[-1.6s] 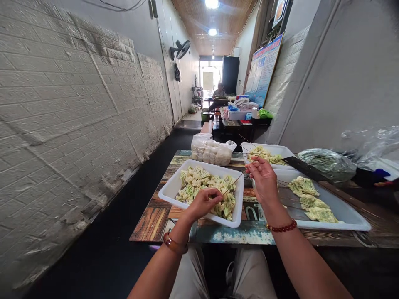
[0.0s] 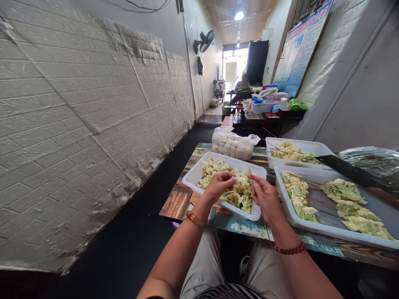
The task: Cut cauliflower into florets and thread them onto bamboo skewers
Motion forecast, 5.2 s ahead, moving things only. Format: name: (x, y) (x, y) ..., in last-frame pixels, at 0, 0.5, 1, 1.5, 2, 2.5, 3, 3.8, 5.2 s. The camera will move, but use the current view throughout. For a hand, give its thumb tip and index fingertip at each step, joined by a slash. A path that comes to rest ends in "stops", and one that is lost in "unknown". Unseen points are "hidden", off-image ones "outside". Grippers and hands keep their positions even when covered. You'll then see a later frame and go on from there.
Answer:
right hand: (251, 181)/(247, 177) (240, 184)/(238, 182) (239, 184)/(239, 185) (242, 183)/(241, 183) (243, 187)/(240, 178) (242, 191)/(237, 181) stops

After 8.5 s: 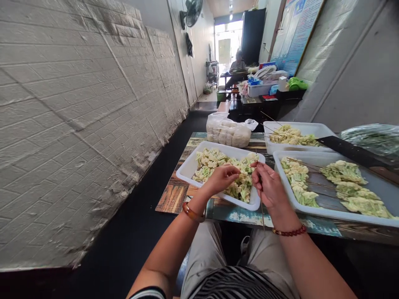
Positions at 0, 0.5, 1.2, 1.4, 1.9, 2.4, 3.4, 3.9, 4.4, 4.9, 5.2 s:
bamboo skewer: (260, 189) (260, 191) (249, 193) (247, 195) (246, 197) (245, 196) (247, 195) (246, 195) (246, 193) (246, 193) (245, 190)
cauliflower floret: (252, 159) (260, 160) (241, 166) (238, 168) (236, 168) (236, 169) (238, 168) (237, 169) (235, 167) stops
cauliflower floret: hidden (235, 173) (221, 164) (220, 163) (221, 166) stops
left hand: (239, 175)/(241, 175) (237, 176)/(238, 176) (225, 163)/(220, 159) (223, 163)/(220, 158) (223, 163)/(219, 160) (222, 164)/(218, 161) (225, 165)/(225, 162) (223, 165)/(222, 169) stops
right hand: (256, 165)/(251, 167) (255, 166)/(248, 170) (238, 175)/(233, 178) (235, 177)/(231, 180) (233, 179)/(229, 180) (231, 180)/(231, 186) (233, 178)/(230, 179) (233, 179)/(230, 180) (232, 178)/(230, 180) (231, 178)/(230, 182) (231, 179)/(231, 184)

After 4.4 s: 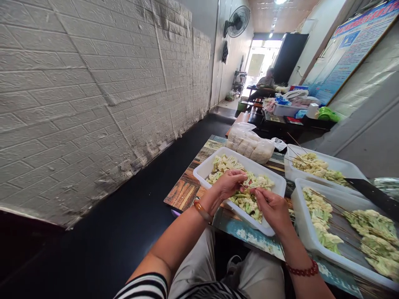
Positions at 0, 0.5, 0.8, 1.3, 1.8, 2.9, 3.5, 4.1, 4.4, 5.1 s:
left hand: (251, 178)/(245, 180) (249, 176)/(246, 178) (248, 176)/(246, 177) (247, 178)/(245, 178) (248, 177)/(245, 179) (247, 175)/(244, 179) (246, 175)/(244, 178) (246, 171)/(244, 175) stops
right hand: (255, 192)/(249, 193) (254, 192)/(249, 195) (253, 192)/(250, 197) (254, 192)/(252, 200) (253, 191)/(249, 196) (253, 193)/(251, 201) (255, 194)/(248, 196) (253, 192)/(252, 201) stops

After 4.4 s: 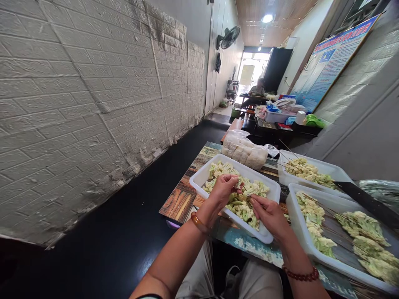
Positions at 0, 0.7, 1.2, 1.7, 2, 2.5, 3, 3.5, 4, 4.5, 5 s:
bamboo skewer: (261, 214) (262, 215) (262, 214) (261, 213) (261, 212) (258, 211) (256, 211) (260, 214) (255, 210) (258, 214) (259, 212)
left hand: (242, 179)/(240, 182) (242, 179)/(241, 183) (245, 180)/(242, 185) (244, 183)/(242, 186) (244, 182)/(242, 186) (244, 182)/(242, 187) (243, 182)/(239, 189) (236, 172)/(246, 179) (244, 179)/(241, 179) (243, 174)/(240, 180) (251, 183)/(246, 173)
right hand: (250, 199)/(250, 209) (249, 199)/(249, 208) (250, 198)/(249, 207) (250, 198)/(249, 207) (249, 197)/(248, 207) (248, 195)/(247, 207) (246, 193)/(241, 197) (252, 196)/(243, 197) (249, 195)/(240, 198) (253, 195)/(244, 195) (254, 196)/(245, 199)

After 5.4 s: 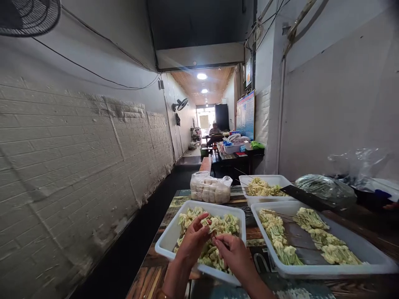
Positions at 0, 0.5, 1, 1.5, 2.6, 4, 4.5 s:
bamboo skewer: (224, 252) (224, 252) (223, 252) (220, 247) (219, 248) (229, 261) (230, 257)
left hand: (210, 226)/(208, 215) (210, 226)/(210, 218) (210, 227)/(208, 218) (208, 224)/(206, 216) (204, 220)/(204, 225) (207, 222)/(208, 226) (203, 217)/(210, 219)
right hand: (215, 238)/(214, 250) (216, 239)/(214, 251) (216, 241)/(218, 255) (213, 236)/(210, 248) (211, 234)/(209, 249) (215, 238)/(213, 242) (217, 235)/(215, 237)

